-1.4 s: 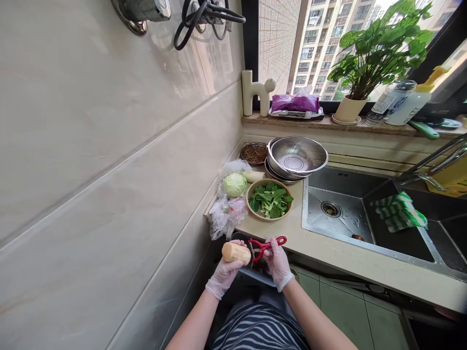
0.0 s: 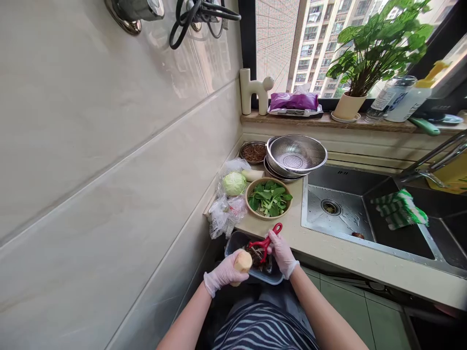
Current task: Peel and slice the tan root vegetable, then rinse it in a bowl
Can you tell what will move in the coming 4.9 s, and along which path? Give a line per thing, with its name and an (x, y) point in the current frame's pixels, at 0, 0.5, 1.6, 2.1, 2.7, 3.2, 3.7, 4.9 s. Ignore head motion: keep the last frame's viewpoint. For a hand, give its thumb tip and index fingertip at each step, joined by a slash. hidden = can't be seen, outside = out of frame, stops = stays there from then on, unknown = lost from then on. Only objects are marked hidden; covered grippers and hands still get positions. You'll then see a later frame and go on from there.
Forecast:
pale peeled root vegetable piece: (242, 264) (246, 264) (244, 261) (243, 262) (242, 256) (232, 254) (238, 253) (238, 266)
red Y-shaped peeler: (266, 242) (259, 250) (260, 247) (260, 248) (262, 251) (262, 243) (252, 243) (258, 244)
left hand: (248, 279)/(248, 262) (250, 279)/(252, 263) (249, 272)/(249, 261) (247, 276)/(250, 257) (242, 263)/(237, 247) (224, 242)/(232, 240) (235, 252)/(234, 240) (234, 248)/(245, 258)
right hand: (269, 229)/(266, 238) (262, 236)/(258, 245) (265, 234)/(261, 242) (265, 236)/(260, 245) (267, 239)/(261, 245) (267, 233)/(265, 240) (256, 235)/(255, 242) (261, 236)/(258, 241)

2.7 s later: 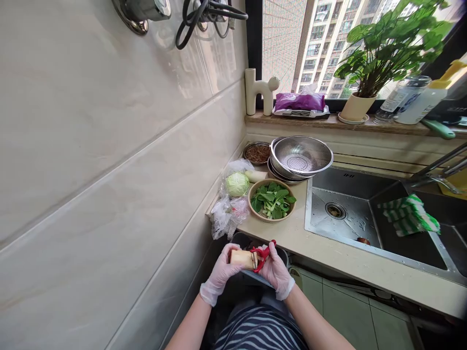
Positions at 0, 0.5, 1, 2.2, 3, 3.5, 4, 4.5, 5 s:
pale peeled root vegetable piece: (244, 259) (234, 256) (240, 255) (239, 268) (239, 269) stops
red Y-shaped peeler: (264, 254) (264, 245) (254, 246) (260, 247) (259, 245) (263, 242) (259, 247) stops
left hand: (243, 265)/(239, 249) (226, 243)/(234, 241) (237, 254)/(236, 242) (236, 249)/(247, 260) (237, 250)/(248, 261) (236, 250)/(247, 264) (238, 250)/(249, 262) stops
right hand: (270, 242)/(264, 248) (270, 236)/(267, 242) (258, 237)/(257, 244) (264, 239)/(261, 244) (264, 236)/(261, 242) (265, 233)/(264, 238) (262, 237)/(260, 243) stops

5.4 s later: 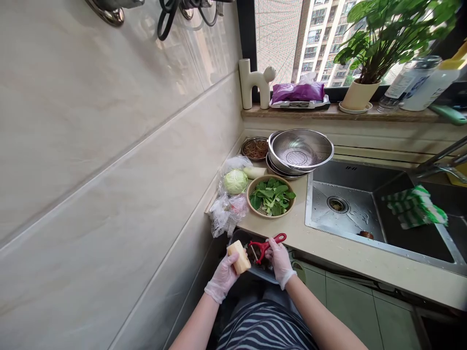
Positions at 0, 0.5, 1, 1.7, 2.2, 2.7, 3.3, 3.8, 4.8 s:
pale peeled root vegetable piece: (239, 257) (238, 255) (235, 252) (237, 252) (236, 256) (235, 253) (235, 255) (222, 259) (237, 266)
red Y-shaped peeler: (265, 246) (265, 247) (258, 246) (257, 244) (263, 244) (257, 244) (257, 246) (260, 250) (253, 247)
left hand: (238, 253)/(239, 246) (239, 261)/(233, 243) (241, 262)/(232, 242) (242, 263)/(233, 243) (242, 266)/(234, 245) (241, 264)/(236, 244) (233, 259)/(233, 243) (216, 247)/(228, 248) (232, 248)/(244, 263)
right hand: (270, 236)/(270, 245) (269, 238)/(269, 246) (264, 237)/(263, 242) (264, 236)/(263, 241) (266, 235)/(267, 243) (261, 235)/(259, 241) (262, 237)/(260, 243) (254, 251)/(255, 251) (257, 235)/(255, 239)

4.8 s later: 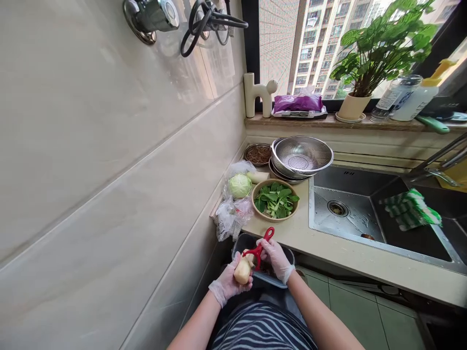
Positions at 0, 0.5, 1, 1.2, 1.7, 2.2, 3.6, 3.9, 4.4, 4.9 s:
pale peeled root vegetable piece: (244, 269) (243, 270) (242, 267) (244, 265) (242, 263) (242, 262) (244, 262) (244, 263) (238, 265) (262, 258)
red Y-shaped peeler: (260, 249) (266, 241) (263, 243) (262, 244) (261, 245) (259, 248) (263, 245) (269, 240) (268, 242) (295, 248)
left hand: (238, 252)/(251, 266) (244, 258)/(250, 264) (243, 253)/(251, 258) (243, 251)/(251, 256) (240, 250)/(249, 256) (240, 249)/(250, 253) (243, 253)/(251, 257) (242, 255)/(250, 261) (237, 255)/(242, 268) (268, 274)/(265, 244)

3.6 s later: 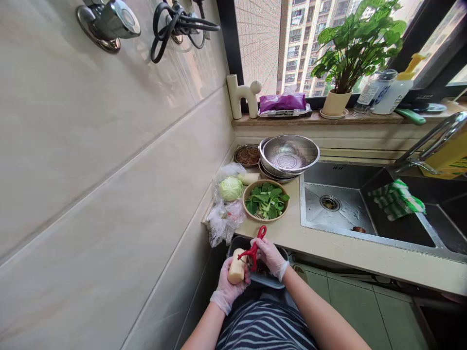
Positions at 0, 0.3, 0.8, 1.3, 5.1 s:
pale peeled root vegetable piece: (237, 266) (236, 268) (230, 271) (252, 262) (427, 188)
red Y-shaped peeler: (255, 248) (261, 242) (260, 245) (286, 248) hidden
left hand: (236, 257)/(244, 261) (235, 259)/(243, 266) (229, 261)/(234, 273) (259, 278)/(255, 247) (398, 170)/(393, 173)
right hand: (256, 238)/(253, 243) (262, 235)/(258, 239) (260, 241)/(258, 241) (286, 243)/(285, 245) (430, 194)/(428, 188)

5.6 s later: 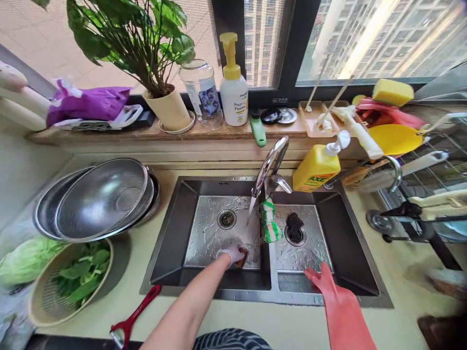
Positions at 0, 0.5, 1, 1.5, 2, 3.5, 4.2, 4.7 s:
red Y-shaped peeler: (134, 318) (134, 318) (134, 318) (99, 344) outside outside outside outside
brown-skinned root vegetable piece: (242, 249) (240, 236) (209, 259) outside outside outside outside outside

